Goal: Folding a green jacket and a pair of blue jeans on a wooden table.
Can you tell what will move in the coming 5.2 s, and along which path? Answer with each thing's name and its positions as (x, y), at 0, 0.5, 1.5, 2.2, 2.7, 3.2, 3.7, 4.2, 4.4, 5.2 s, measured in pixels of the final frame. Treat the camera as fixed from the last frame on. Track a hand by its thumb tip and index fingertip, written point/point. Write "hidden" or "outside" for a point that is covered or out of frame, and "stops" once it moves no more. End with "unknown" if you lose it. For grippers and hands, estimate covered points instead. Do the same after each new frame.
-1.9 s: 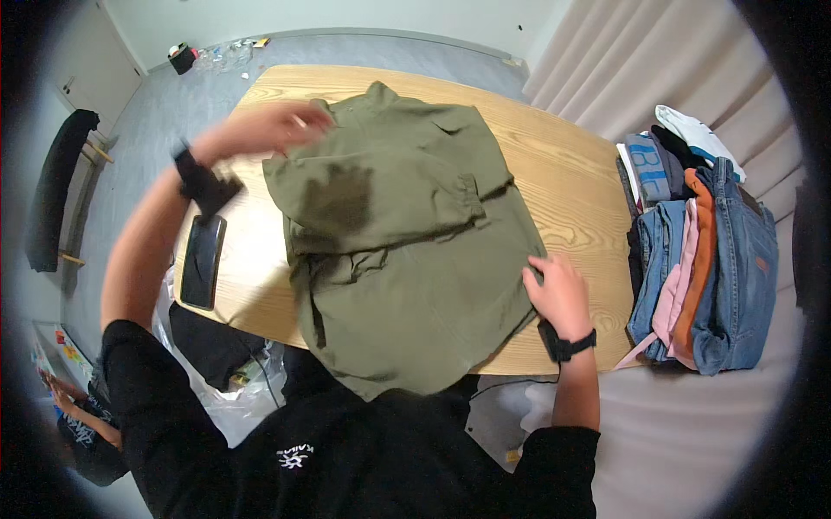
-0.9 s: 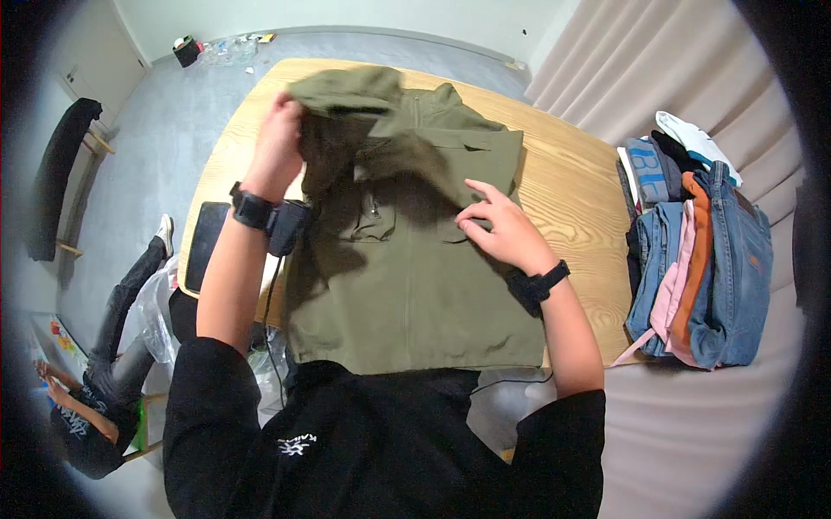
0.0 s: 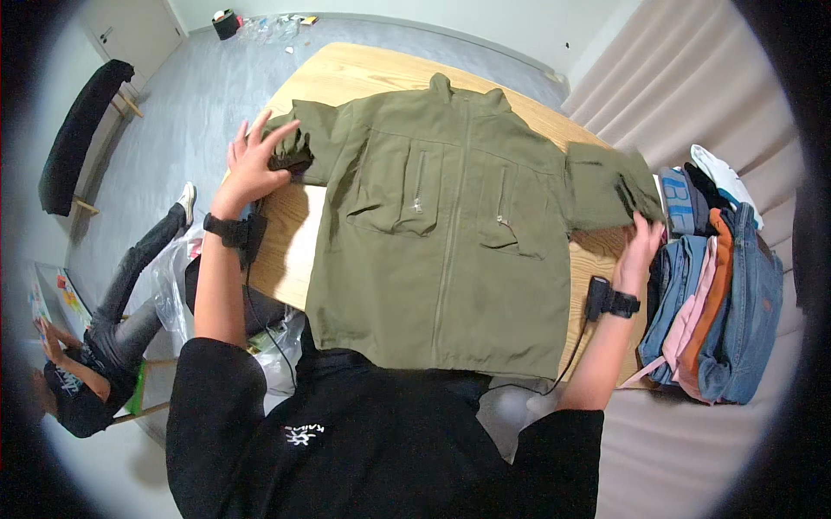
olive green jacket: (451, 218) (455, 225) (465, 210) stops
left hand: (276, 167)/(287, 119) (232, 113)/(232, 100) (376, 186)/(381, 140) (370, 188)/(329, 121) (366, 186)/(317, 129) (350, 258)/(370, 191) (327, 310)/(357, 230) (367, 249)/(381, 212) (421, 183)/(430, 187) (429, 204)/(434, 200)
right hand: (637, 212)/(647, 206) (584, 269)/(580, 251) unknown

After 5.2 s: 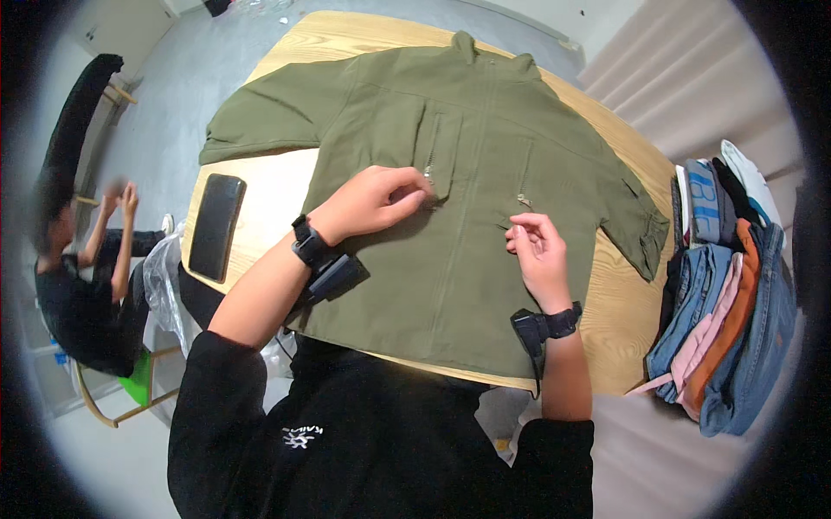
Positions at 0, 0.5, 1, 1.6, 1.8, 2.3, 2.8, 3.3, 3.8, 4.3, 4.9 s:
left hand: (421, 197)/(427, 192) (430, 196)/(434, 193) (434, 195)/(437, 194) (433, 200)/(439, 198) (433, 203)/(439, 200) (432, 203)/(437, 201) (432, 204)/(439, 200) (431, 203)/(436, 200) (426, 201)/(428, 200) (398, 174)/(400, 167) (286, 136)/(258, 113)
right hand: (516, 229)/(514, 221) (529, 233)/(528, 219) (570, 213)/(567, 202) (545, 224)/(544, 220) (539, 229)/(538, 224) (528, 232)/(525, 228) (529, 231)/(524, 228) (526, 239)/(521, 232) (519, 236)/(515, 230) stops

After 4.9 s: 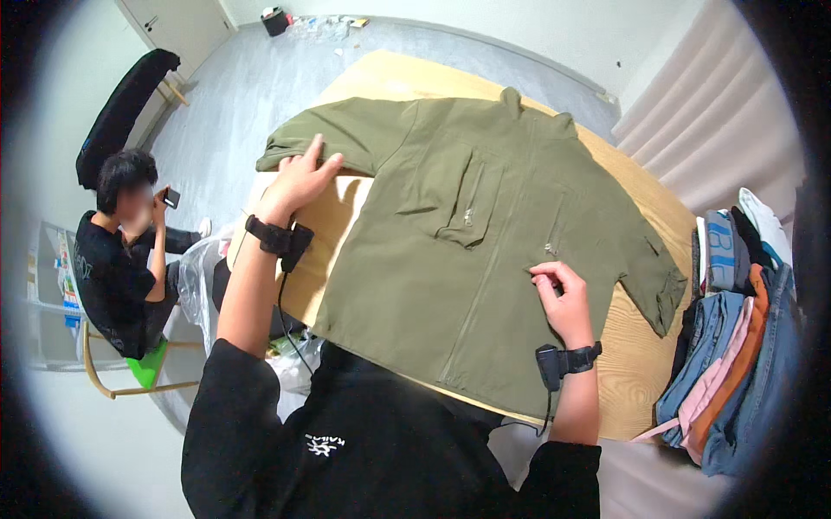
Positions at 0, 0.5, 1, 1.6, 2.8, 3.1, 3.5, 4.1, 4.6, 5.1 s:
olive green jacket: (496, 244) (498, 247) (493, 248) (499, 248) (479, 260) (482, 264) (482, 257) stops
left hand: (338, 164)/(313, 139) (446, 214)/(487, 176) (436, 229)/(459, 205) (433, 206)/(448, 205) (399, 231)/(415, 185) (412, 203)/(426, 165) (415, 143)/(420, 138) (422, 160)/(427, 143) (421, 164)/(425, 164) (420, 165)/(423, 165)
right hand: (541, 277)/(536, 273) (537, 272)/(532, 267) (560, 269)/(555, 262) (662, 289)/(679, 285) (571, 252)/(575, 219) (575, 255)/(580, 231) (564, 264)/(574, 243) (586, 255)/(593, 259) (587, 248)/(585, 250) (586, 247)/(585, 249)

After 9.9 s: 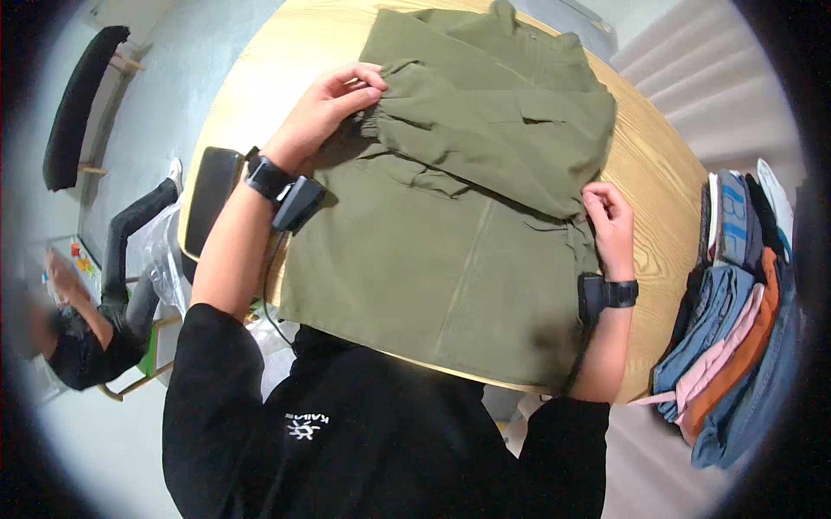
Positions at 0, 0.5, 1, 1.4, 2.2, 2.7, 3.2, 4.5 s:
olive green jacket: (470, 197) (470, 195) (463, 197) (471, 198) (471, 230) (476, 156) (497, 209) (572, 165)
left hand: (377, 92)/(381, 92) (367, 90)/(373, 89) (336, 118)/(351, 91) (286, 315)/(320, 265) (265, 97)/(283, 89) (357, 100)/(341, 82) (381, 154)/(370, 149) (429, 118)/outside
right hand: (586, 195)/(585, 193) (582, 191)/(578, 189) (579, 268)/(583, 249) (515, 386)/(549, 337) (676, 312)/(677, 296) (529, 255)/(542, 213) (602, 230)/(618, 201) (638, 240)/(670, 198)

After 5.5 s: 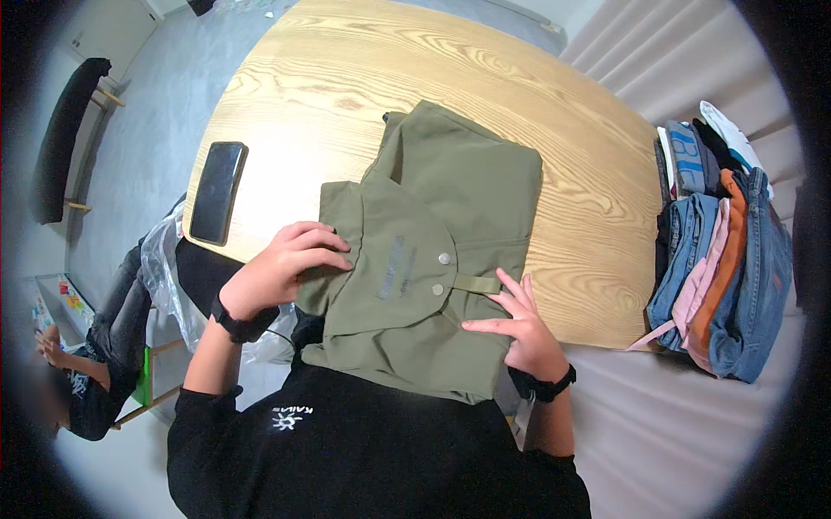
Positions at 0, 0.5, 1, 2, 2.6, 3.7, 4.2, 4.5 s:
olive green jacket: (431, 253) (443, 244) (469, 195) (466, 187) (469, 195) (439, 186) (121, 274) (121, 273)
left hand: (314, 283)/(344, 264) (327, 294)/(374, 259) (389, 132)/(386, 119) (383, 135)/(385, 137) (409, 219)/(446, 215) (379, 204)/(378, 143) (66, 296)/(47, 264) (118, 285)/(95, 265)
right hand: (503, 334)/(466, 326) (510, 302)/(499, 283) (547, 207)/(546, 187) (538, 213)/(537, 198) (537, 216)/(533, 203) (524, 217)/(531, 183) (499, 199)/(499, 176) (503, 182)/(499, 174)

